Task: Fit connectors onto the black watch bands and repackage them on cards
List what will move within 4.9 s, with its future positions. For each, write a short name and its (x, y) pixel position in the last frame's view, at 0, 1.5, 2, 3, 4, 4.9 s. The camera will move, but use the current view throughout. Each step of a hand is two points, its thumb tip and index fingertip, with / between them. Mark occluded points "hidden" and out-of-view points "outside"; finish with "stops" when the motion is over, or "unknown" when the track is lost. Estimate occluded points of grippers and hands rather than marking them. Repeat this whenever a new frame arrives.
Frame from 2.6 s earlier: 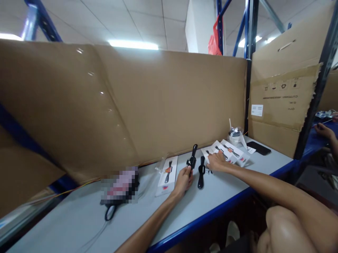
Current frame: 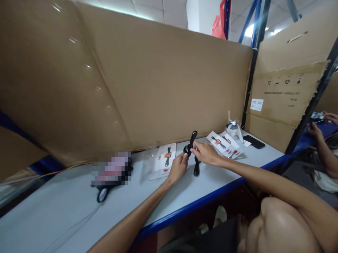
black two-handled band-shaped tool: (189, 149) (192, 155) (192, 154) (192, 156) stops
right hand: (193, 149)/(194, 150) (192, 150)/(195, 158) (193, 156)/(192, 155) (190, 159)/(191, 155) (193, 158)/(192, 157) (191, 156)/(190, 155)

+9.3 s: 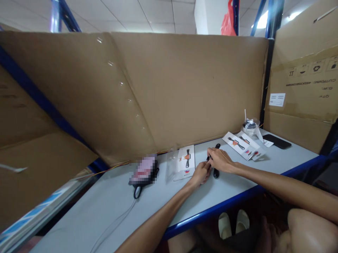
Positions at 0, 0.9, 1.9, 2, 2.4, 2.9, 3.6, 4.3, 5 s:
small gray metal plate: hidden hidden hidden hidden (215, 157) (225, 156) stops
small black connector cap: hidden hidden hidden hidden hidden (205, 155) (208, 156) (222, 157) (235, 159)
left hand: (213, 160)/(210, 168) (211, 160)/(209, 167) (212, 158)/(211, 167) (212, 158)/(211, 166) (210, 156)/(208, 164) (210, 157)/(207, 164) (213, 159)/(210, 168) (206, 160)/(205, 166) (210, 162)/(208, 163)
right hand: (212, 159)/(208, 156) (212, 155)/(208, 155) (209, 154)/(211, 157) (209, 154)/(211, 158) (215, 154)/(214, 158) (228, 153)/(230, 158) (206, 156)/(208, 155) unknown

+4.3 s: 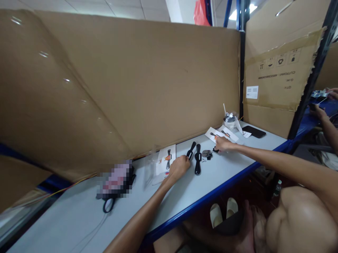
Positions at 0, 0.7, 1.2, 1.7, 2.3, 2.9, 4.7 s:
white printed product card: (217, 136) (217, 136) hidden hidden (180, 157) (177, 160) (196, 235)
clear plastic blister tray: hidden hidden hidden hidden (181, 158) (178, 161) (171, 156)
small black connector cap: (202, 153) (216, 152) stops
left hand: (187, 158)/(188, 164) (191, 159)/(190, 161) (205, 163)/(204, 155) (205, 156)/(202, 148) (171, 148)/(189, 146) (169, 152)/(189, 149) (163, 152)/(174, 147)

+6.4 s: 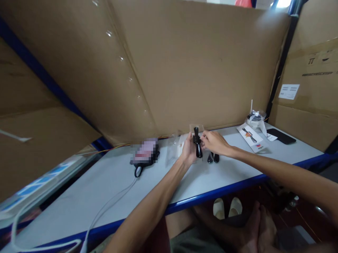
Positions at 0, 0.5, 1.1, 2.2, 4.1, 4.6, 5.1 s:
black two-handled band-shaped tool: (197, 141) (204, 143) (235, 143) (241, 159) (205, 137) (206, 138) (206, 134)
clear plastic blister tray: (197, 139) (201, 144) (165, 136) (177, 147) (170, 150) stops
left hand: (192, 134)/(200, 133) (202, 131)/(208, 135) (163, 131)/(160, 127) (179, 145)/(177, 142) (206, 140)/(205, 148) (206, 139)/(205, 149) (207, 142)/(206, 150)
right hand: (202, 139)/(204, 144) (198, 134)/(205, 142) (230, 134)/(235, 141) (235, 149)/(240, 157) (216, 133)/(217, 142) unknown

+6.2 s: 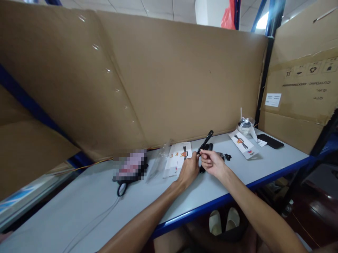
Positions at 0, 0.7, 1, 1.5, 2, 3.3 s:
left hand: (197, 158)/(199, 158) (201, 153)/(200, 162) (202, 153)/(201, 163) stops
right hand: (198, 149)/(203, 152) (206, 152)/(199, 151) (205, 153)/(197, 153) (206, 154)/(198, 153) (206, 154)/(198, 153) (201, 153)/(200, 150)

